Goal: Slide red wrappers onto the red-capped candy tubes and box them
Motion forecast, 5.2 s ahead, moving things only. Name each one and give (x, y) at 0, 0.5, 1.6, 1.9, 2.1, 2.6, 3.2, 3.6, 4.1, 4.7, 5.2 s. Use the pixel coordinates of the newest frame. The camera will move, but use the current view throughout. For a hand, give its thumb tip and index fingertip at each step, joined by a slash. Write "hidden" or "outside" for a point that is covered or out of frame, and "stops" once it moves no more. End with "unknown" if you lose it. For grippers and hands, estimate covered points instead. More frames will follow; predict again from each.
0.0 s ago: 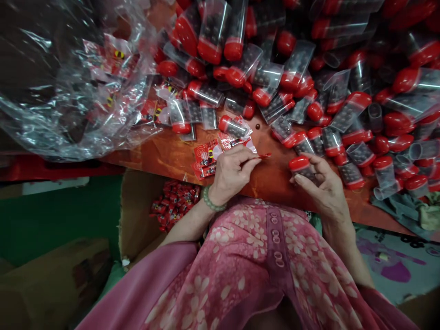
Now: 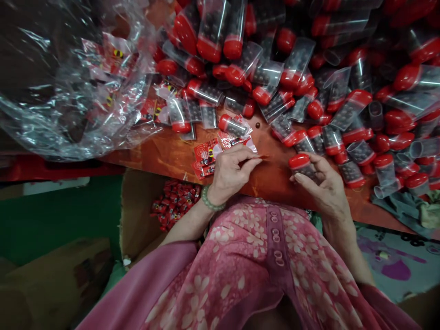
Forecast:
red-capped candy tube: (304, 168) (294, 179) (275, 182) (276, 174) (271, 171) (257, 163) (253, 156) (256, 154) (256, 154) (272, 175) (266, 170)
red printed wrapper: (258, 158) (268, 171) (263, 186) (263, 172) (254, 165) (248, 147) (245, 144) (247, 145) (226, 141) (266, 165) (267, 163)
left hand: (260, 160)/(258, 163) (269, 180)/(261, 175) (268, 187)/(261, 193) (253, 176)/(261, 166) (255, 181)/(266, 166) (254, 154)/(263, 157) (247, 147)/(257, 146) (259, 145)/(263, 149) (257, 143)/(266, 144) (284, 186)/(286, 188) (276, 182)/(279, 184)
right hand: (292, 175)/(298, 156) (288, 186)/(284, 173) (269, 189)/(261, 182) (270, 180)/(269, 170) (268, 175)/(266, 164) (264, 175)/(261, 168) (257, 172)/(257, 162) (257, 168)/(255, 163) (251, 172)/(257, 159) (268, 194)/(274, 176) (262, 188)/(264, 168)

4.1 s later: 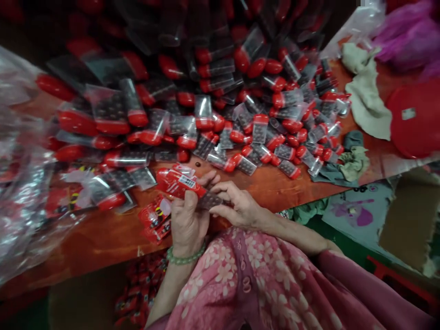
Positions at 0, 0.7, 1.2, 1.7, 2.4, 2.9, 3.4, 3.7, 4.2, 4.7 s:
red-capped candy tube: (202, 195) (225, 206) (221, 202) (127, 299) hidden hidden hidden hidden hidden hidden
red printed wrapper: (183, 184) (224, 203) (220, 201) (127, 299) hidden hidden hidden hidden hidden hidden
red-capped candy tube: (245, 164) (245, 164) (245, 164) (245, 164) (245, 164) (245, 164) (245, 164) (245, 164) (247, 174) (246, 195)
red printed wrapper: (157, 218) (157, 218) (157, 218) (157, 218) (157, 218) (174, 200) (181, 199) (181, 201) (194, 204) (218, 215)
left hand: (193, 191)/(208, 183) (236, 214)/(245, 210) (230, 212)/(238, 209) (143, 296)/(135, 302) (182, 217)/(166, 194) (191, 210)/(172, 191) (184, 203)/(181, 199) (185, 204)/(188, 200) (199, 203)/(199, 202) (224, 212)/(220, 208)
right hand: (207, 212)/(208, 197) (234, 223)/(225, 209) (227, 218)/(219, 202) (202, 179)/(191, 175) (378, 108)/(357, 107) unknown

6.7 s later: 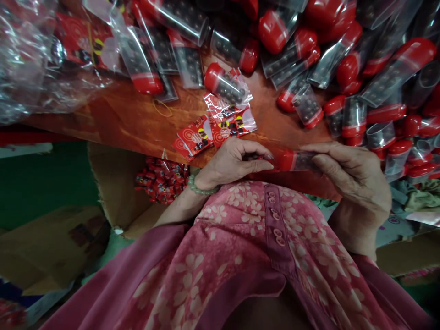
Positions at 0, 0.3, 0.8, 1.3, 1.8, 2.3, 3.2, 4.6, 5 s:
red-capped candy tube: (297, 161) (290, 168) (285, 158) (290, 154) (292, 162) (288, 168) (283, 148) (271, 132) (271, 141)
red printed wrapper: (265, 160) (266, 164) (265, 154) (270, 155) (269, 168) (269, 168) (269, 140) (257, 106) (255, 117)
left hand: (276, 166)/(272, 163) (275, 171)/(273, 167) (277, 161)/(280, 155) (283, 165)/(282, 155) (291, 180)/(281, 174) (292, 173)/(287, 162) (285, 155)/(283, 161) (271, 121)/(270, 127) (280, 139)/(277, 135)
right hand: (310, 159)/(295, 150) (302, 163)/(284, 161) (295, 148)/(281, 148) (286, 159)/(285, 150) (287, 166)/(287, 160) (290, 170)/(292, 163) (290, 153)/(287, 138) (276, 147)/(280, 137) (274, 162)/(283, 147)

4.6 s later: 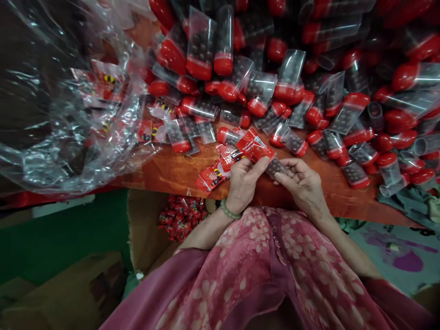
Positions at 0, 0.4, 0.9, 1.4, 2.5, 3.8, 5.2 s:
red-capped candy tube: (269, 163) (271, 172) (273, 180) (261, 176) (259, 167) hidden hidden
red printed wrapper: (255, 148) (254, 157) (255, 165) (246, 161) (258, 165) hidden hidden
red printed wrapper: hidden hidden hidden hidden hidden (235, 162) (258, 168)
left hand: (266, 157)/(268, 160) (272, 171)/(273, 166) (270, 186)/(272, 169) (265, 173)/(269, 170) (266, 172)/(271, 175) (167, 226)/(162, 223) (262, 176)/(260, 182)
right hand: (275, 175)/(278, 166) (275, 186)/(280, 174) (277, 192)/(280, 180) (268, 187)/(269, 176) (262, 189)/(270, 173) (248, 171)/(244, 161) (280, 153)/(287, 134)

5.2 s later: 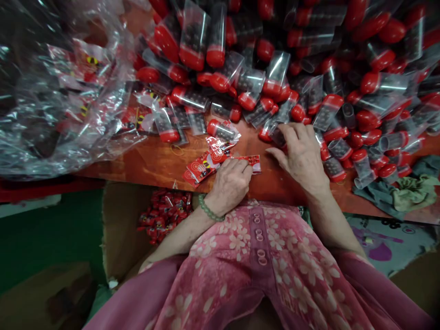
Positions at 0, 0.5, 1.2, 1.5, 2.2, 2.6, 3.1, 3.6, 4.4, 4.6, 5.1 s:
red-capped candy tube: (279, 138) (296, 144) (299, 166) (291, 172) (288, 172) (280, 177) (275, 182) (272, 178) (263, 189) (260, 197) (252, 207)
red printed wrapper: (246, 163) (249, 166) (248, 175) (261, 176) (259, 175) (257, 177) (258, 182) (257, 182) (249, 196) (253, 204) (251, 207)
left hand: (250, 170)/(248, 176) (249, 169)/(250, 169) (257, 174)/(253, 178) (265, 179)/(260, 180) (266, 181)/(259, 179) (264, 179)/(261, 179) (264, 185)/(263, 183) (268, 184)/(257, 192) (274, 196)/(266, 204) (274, 201)/(269, 207) (266, 200)/(263, 204)
right hand: (267, 147)/(273, 130) (294, 150)/(296, 126) (298, 173)/(297, 163) (291, 178)/(290, 168) (292, 179)/(286, 167) (286, 181)/(277, 174) (278, 184)/(267, 180) (272, 182)/(265, 176) (273, 187)/(267, 179) (268, 195)/(259, 184) (250, 208)/(245, 183)

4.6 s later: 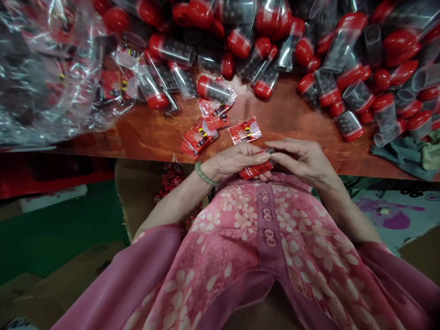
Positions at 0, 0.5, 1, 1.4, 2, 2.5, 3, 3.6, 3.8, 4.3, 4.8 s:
red-capped candy tube: (261, 160) (253, 172) hidden hidden hidden hidden hidden hidden hidden hidden hidden
red-capped candy tube: (343, 42) (343, 42) (343, 42) (343, 42) (343, 42) (327, 58) (309, 110) (278, 132) (274, 131) (270, 128) (267, 130)
red printed wrapper: (245, 131) (245, 131) (246, 132) (244, 125) (249, 128) (249, 128) (254, 137) (251, 146) (251, 151) (251, 149) (255, 153)
left hand: (276, 157)/(271, 170) (266, 157)/(265, 168) (164, 201)/(157, 200) (249, 140)/(248, 127) (257, 135)/(255, 136) (246, 131)/(246, 136) (259, 141)/(251, 143) (259, 145)/(251, 147) (260, 147)/(258, 146) (260, 144)/(262, 142) (266, 141)/(265, 148)
right hand: (270, 156)/(260, 146) (251, 172)/(245, 147) (254, 139)/(249, 129) (256, 135)/(250, 134) (308, 100)/(318, 87) (316, 99)/(330, 61) (305, 118)/(320, 94) (275, 141)/(283, 125) (271, 141)/(278, 123) (268, 136)/(274, 119) (265, 137)/(272, 115)

